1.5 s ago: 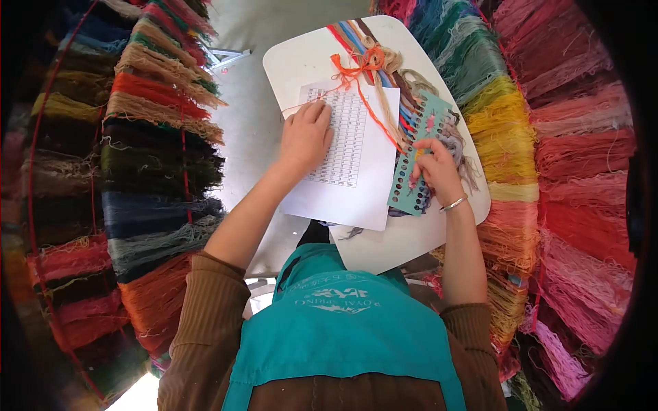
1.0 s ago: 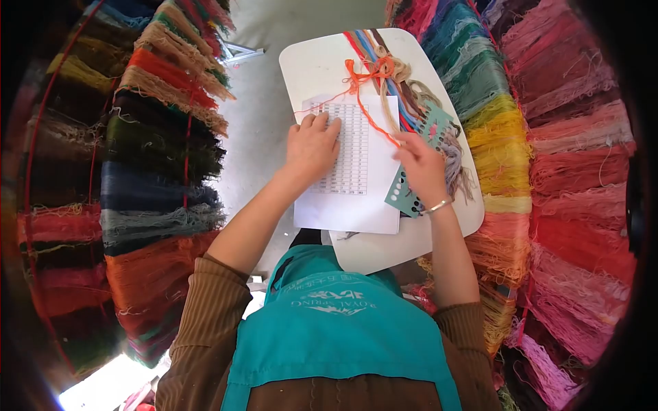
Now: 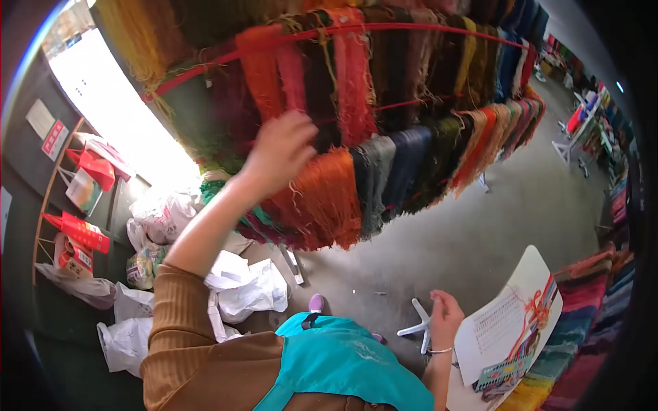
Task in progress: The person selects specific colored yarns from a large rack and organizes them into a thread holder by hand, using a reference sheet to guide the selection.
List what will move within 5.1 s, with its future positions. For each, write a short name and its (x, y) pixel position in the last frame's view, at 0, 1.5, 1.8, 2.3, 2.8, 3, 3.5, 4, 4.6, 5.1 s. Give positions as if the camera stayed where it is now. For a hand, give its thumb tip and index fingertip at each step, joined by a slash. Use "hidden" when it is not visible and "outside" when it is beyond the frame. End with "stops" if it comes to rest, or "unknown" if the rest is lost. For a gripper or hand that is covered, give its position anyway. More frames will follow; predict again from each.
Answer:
bunch of dark red yarn: hidden (231, 101) (232, 101) (233, 93) (232, 92) (234, 95) (254, 188) (334, 282) (250, 134) (241, 99)
left hand: (307, 150)/(313, 128) (223, 54)/(230, 34) stops
right hand: (438, 300)/(436, 295) (230, 107)/(231, 106) (235, 104)/(233, 105) (233, 98)/(234, 96) (238, 98)/(237, 95) (240, 100)/(236, 100) (262, 216)/(259, 214) (358, 357)/(360, 361) (238, 143)/(244, 133) (232, 101)/(236, 99)

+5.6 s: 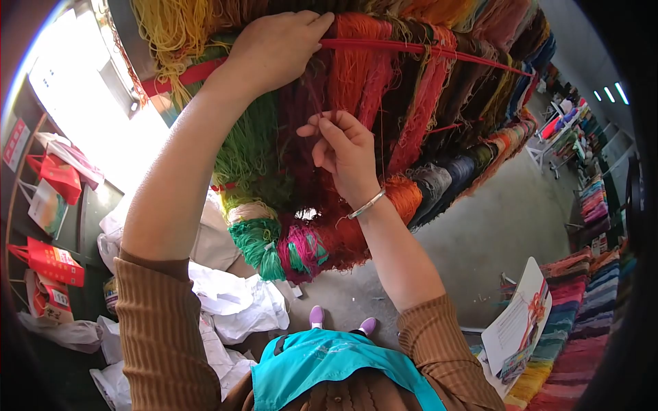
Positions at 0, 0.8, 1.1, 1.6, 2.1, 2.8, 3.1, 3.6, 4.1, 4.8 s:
bunch of dark red yarn: (331, 114) (325, 103) (318, 96) (323, 102) (333, 109) (343, 123) (314, 185) (383, 307) (413, 315) (475, 326)
right hand: (325, 119)/(316, 120) (307, 108)/(309, 99) (296, 102)/(295, 92) (294, 99)/(295, 98) (304, 106)/(307, 101) (322, 121)/(316, 120) (326, 223)/(320, 211) (398, 349)/(396, 351) (416, 374)/(417, 375) (492, 334)/(487, 333)

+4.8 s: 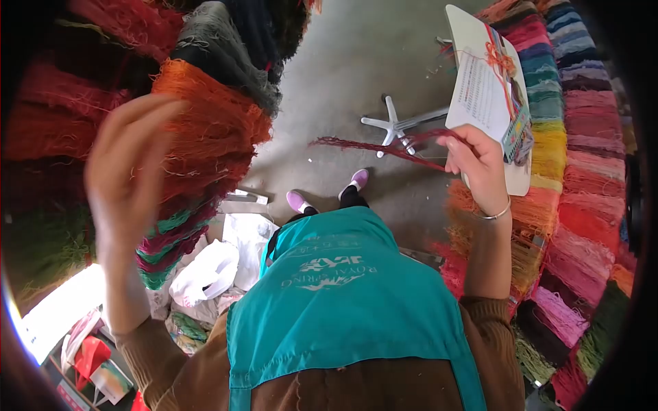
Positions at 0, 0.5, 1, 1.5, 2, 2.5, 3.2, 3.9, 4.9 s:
bunch of dark red yarn: (411, 144) (475, 108) (460, 60) (522, 149) (536, 185) (523, 137) (512, 126) (512, 119) (502, 73)
left hand: (163, 136)/(174, 105) (490, 97)/(479, 105) unknown
right hand: (449, 142)/(440, 143) (468, 125)/(466, 117) (404, 168)/(401, 164) (523, 163)/(540, 108) (534, 181)/(543, 169) (531, 145)/(529, 143) (516, 132)/(516, 132) (515, 125)/(514, 131) (519, 125)/(515, 128)

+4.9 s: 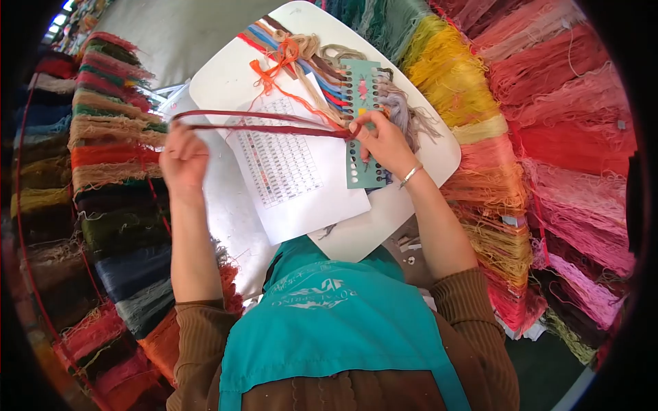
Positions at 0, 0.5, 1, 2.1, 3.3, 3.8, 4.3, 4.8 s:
printed reference sheet: (295, 159) (295, 159) (295, 159) (295, 159) (299, 172) (299, 172) (299, 174) (283, 182)
bunch of dark red yarn: (257, 121) (275, 133) (293, 131) (262, 69) stops
left hand: (177, 126)/(172, 133) (292, 151)/(282, 140) (304, 145)/(293, 146) (257, 176)/(257, 162) (281, 181)/(267, 165) (281, 180)/(268, 162) (280, 180)/(272, 148) (245, 269)/(235, 258)
right hand: (352, 129)/(358, 129) (352, 140)/(352, 131) (362, 133)/(361, 129) (340, 149)/(344, 134) (347, 143)/(343, 133) stops

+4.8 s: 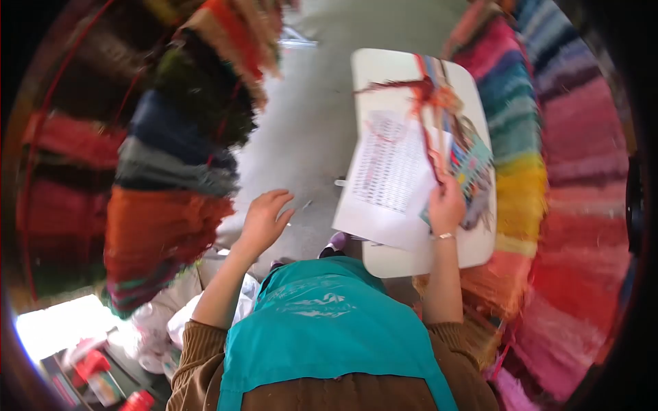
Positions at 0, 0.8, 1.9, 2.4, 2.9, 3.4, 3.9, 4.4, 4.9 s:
teal thread holder card: (465, 179) (460, 194) stops
left hand: (289, 213)/(291, 198) (121, 325)/(119, 324) unknown
right hand: (439, 187)/(442, 177) (188, 273)/(184, 270) (84, 318)/(83, 315) (64, 306)/(63, 303) (59, 298)/(61, 297) (46, 294)/(46, 290) (43, 293)/(43, 292) (43, 296)/(44, 296) (54, 299)/(53, 299)

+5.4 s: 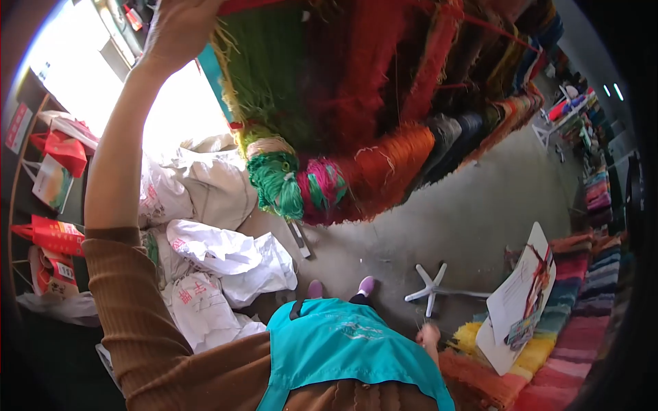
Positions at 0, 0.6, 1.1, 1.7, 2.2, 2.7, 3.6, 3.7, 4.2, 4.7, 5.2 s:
thin green yarn strand: (417, 320) (483, 312) (513, 347) (532, 373) (542, 381) (541, 391) (526, 396) (518, 392) (526, 355) (527, 322) (523, 323)
left hand: (215, 4)/outside (491, 286)/(502, 283) (520, 342)/(516, 341) (518, 346)/(513, 348) (506, 352)/(502, 354) (503, 367)/(498, 368) (539, 385)/(535, 386) (535, 385)/(533, 385) (531, 356)/(531, 357) (529, 319)/(526, 318) (523, 322)/(520, 323)
right hand: (423, 325)/(424, 326) (485, 317)/(485, 317) (508, 352)/(509, 351) (544, 406)/(541, 408) unknown

